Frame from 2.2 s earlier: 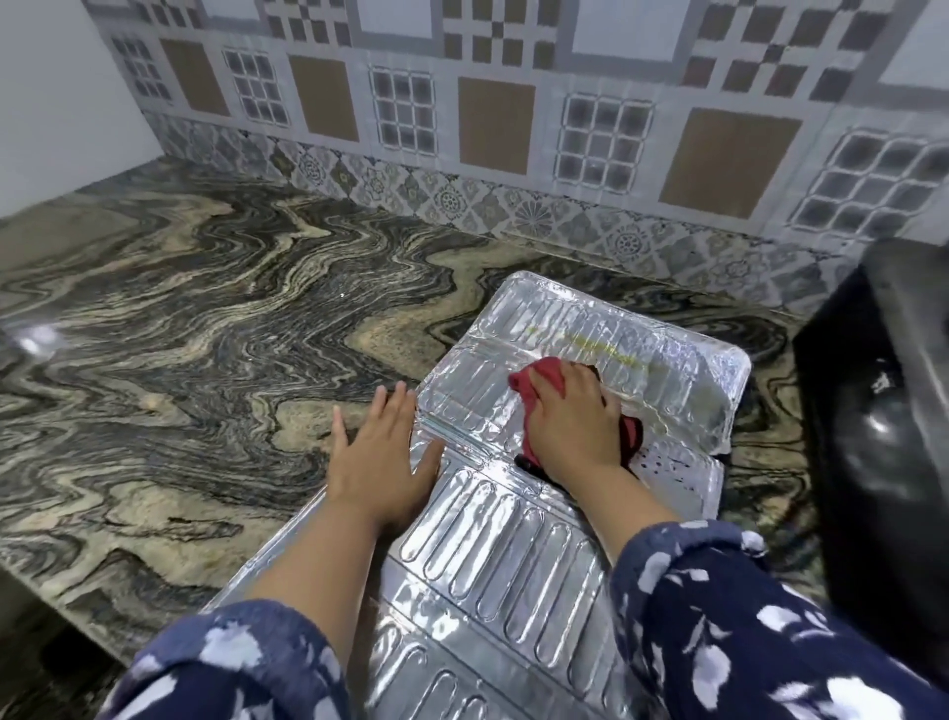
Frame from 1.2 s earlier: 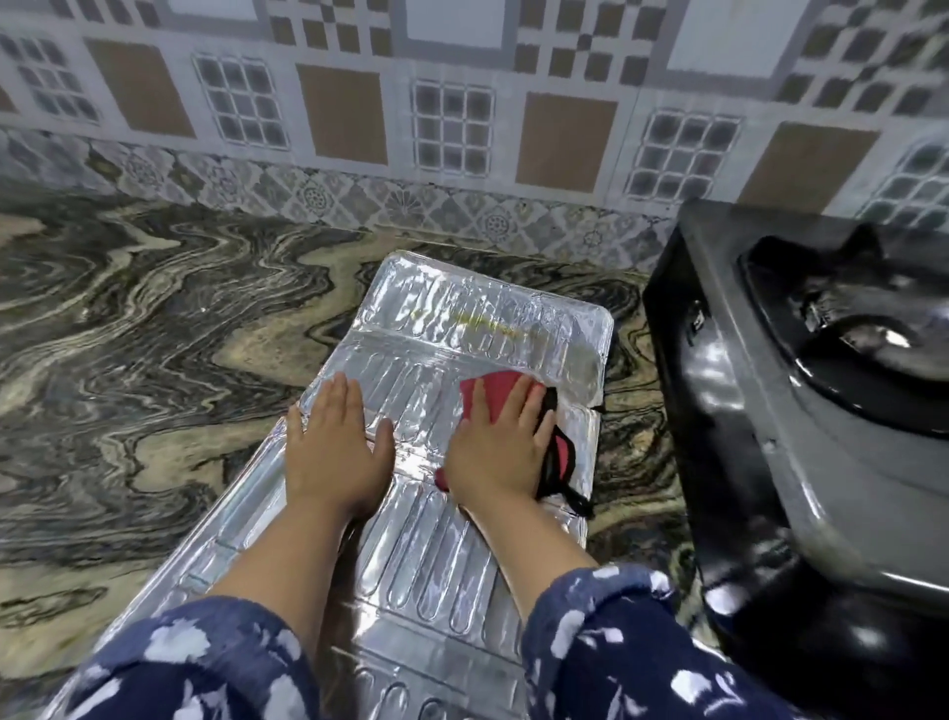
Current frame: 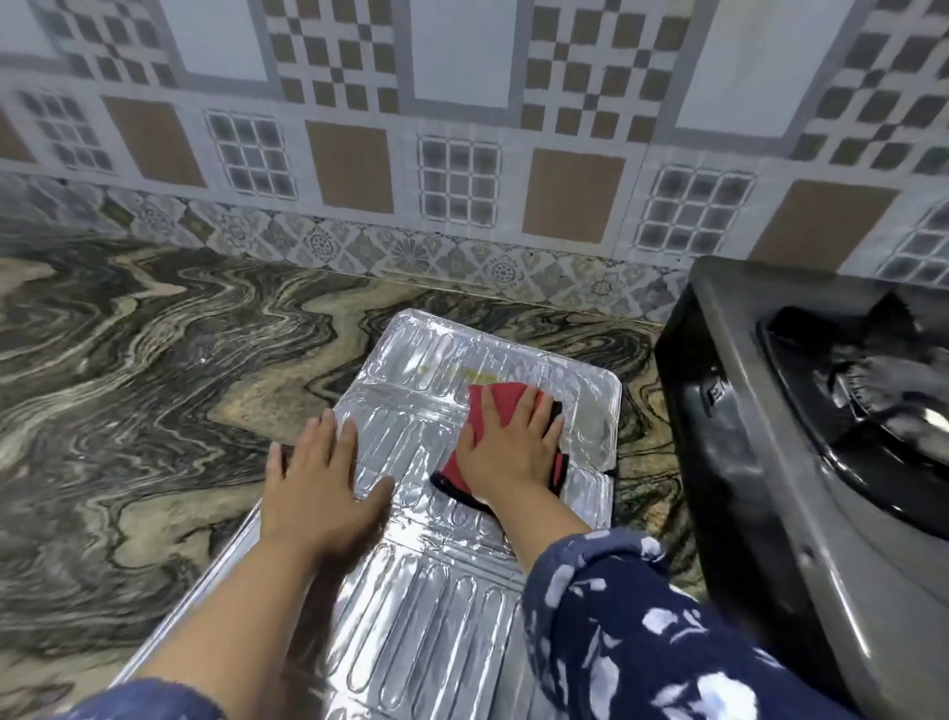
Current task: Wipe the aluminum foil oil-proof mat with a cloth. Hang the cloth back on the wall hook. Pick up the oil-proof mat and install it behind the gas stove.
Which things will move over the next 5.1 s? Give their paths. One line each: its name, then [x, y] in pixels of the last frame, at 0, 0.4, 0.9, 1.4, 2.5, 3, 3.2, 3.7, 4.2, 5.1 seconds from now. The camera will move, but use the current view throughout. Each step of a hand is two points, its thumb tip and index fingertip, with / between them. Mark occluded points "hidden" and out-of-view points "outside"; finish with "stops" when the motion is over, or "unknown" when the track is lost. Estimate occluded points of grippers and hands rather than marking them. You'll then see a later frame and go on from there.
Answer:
red cloth with black trim: [501, 438] [458, 371] [427, 425] [451, 520] [551, 206] outside outside outside stops
folding aluminum foil mat: [423, 586] [399, 539] [383, 567] [411, 617] [575, 539] [575, 539] [575, 539] [575, 539] [575, 539] outside
left hand: [391, 467]/[349, 410] [386, 465]/[342, 404] [374, 463]/[339, 406] [377, 450]/[345, 404] [461, 146]/[530, 111] outside outside outside [477, 224]/[494, 217] outside
right hand: [467, 423]/[492, 381] [434, 360]/[445, 331] [402, 411]/[383, 384] [433, 466]/[417, 433] [584, 172]/[602, 119] outside outside outside [554, 169]/[512, 146] [128, 659]/[98, 642]

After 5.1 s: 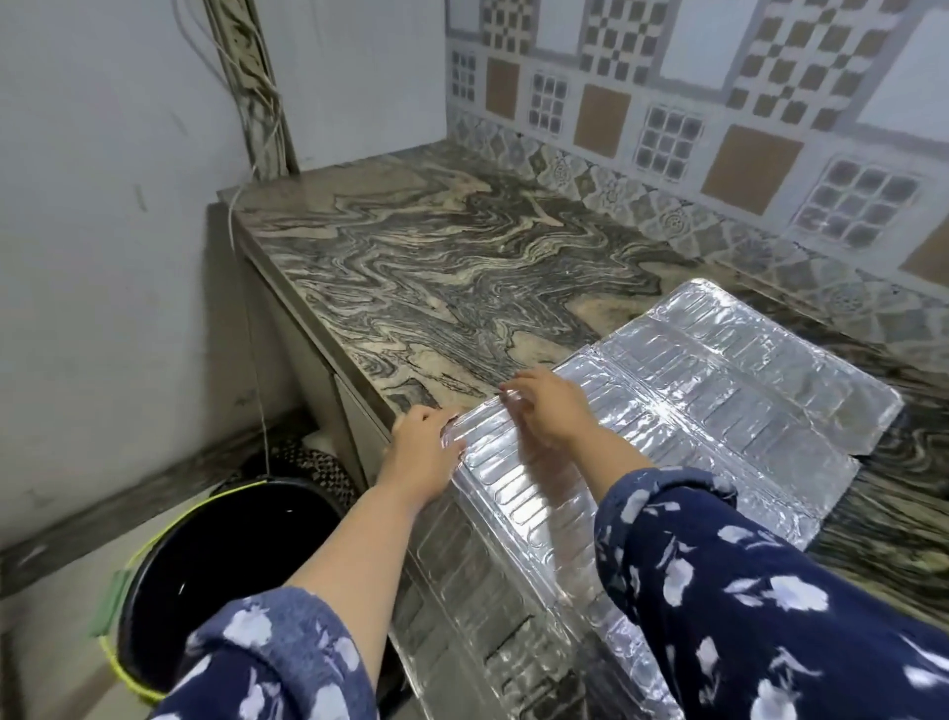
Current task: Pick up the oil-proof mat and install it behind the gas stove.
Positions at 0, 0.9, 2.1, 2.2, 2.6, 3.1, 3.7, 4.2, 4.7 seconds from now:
folding aluminum foil mat: [586, 512] [517, 412] [594, 144] [601, 135] [757, 13] outside outside [710, 23] outside
left hand: [463, 434]/[459, 407] [424, 263]/[431, 248] [448, 86]/[469, 81] [456, 79]/[475, 79] outside outside outside outside outside
right hand: [517, 399]/[501, 384] [497, 250]/[487, 251] [628, 89]/[608, 75] [640, 82]/[615, 70] outside outside outside outside outside

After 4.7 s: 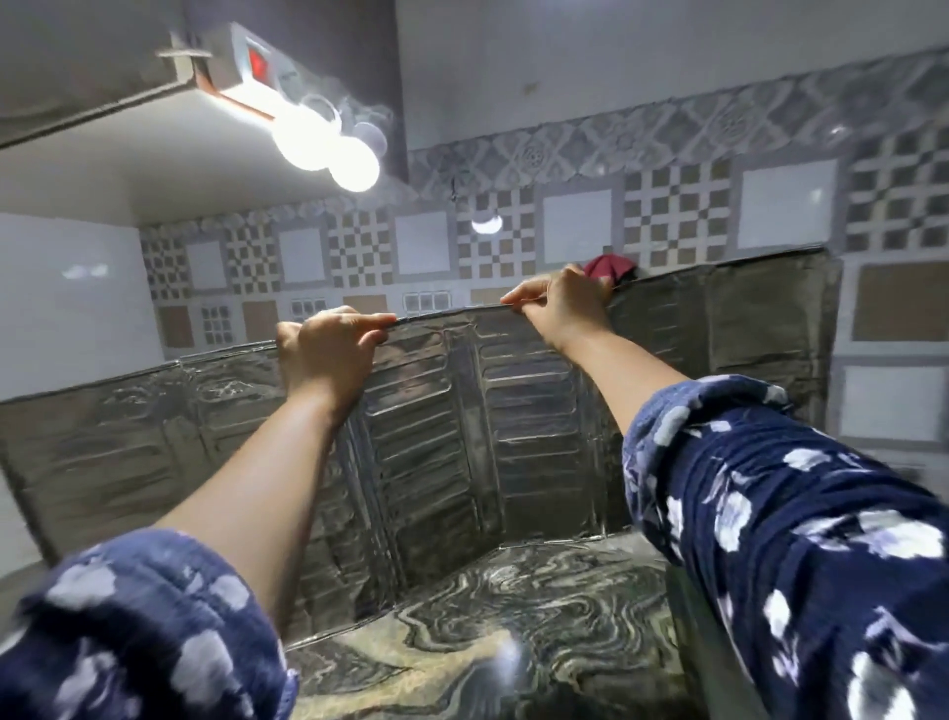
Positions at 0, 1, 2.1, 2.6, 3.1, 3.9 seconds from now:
folding aluminum foil mat: [452, 438] [734, 429] [744, 466] [747, 465] [737, 466] [726, 465]
left hand: [385, 319]/[391, 308] [670, 354]/[678, 344] [676, 399]/[693, 393] [653, 396]/[653, 392] [634, 399]/[647, 397] [620, 400]/[637, 389]
right hand: [517, 293]/[501, 294] [779, 332]/[767, 330] [790, 397]/[777, 396] [732, 395]/[715, 398] [692, 397]/[681, 387] [682, 389]/[665, 390]

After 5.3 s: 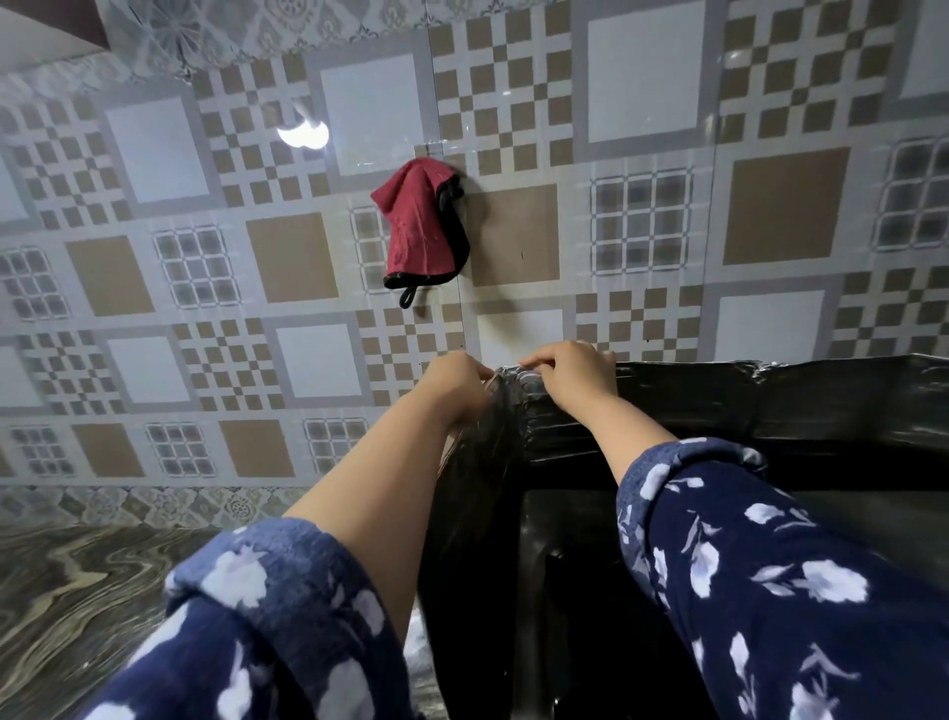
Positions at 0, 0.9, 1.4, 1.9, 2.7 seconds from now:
left hand: [502, 389]/[497, 374] [502, 391]/[502, 374] [504, 379]/[501, 369] [487, 368]/[483, 378] [499, 400]/[498, 383]
right hand: [542, 355]/[520, 361] [536, 358]/[518, 361] [541, 359]/[517, 359] [535, 375]/[517, 348] [538, 365]/[517, 360]

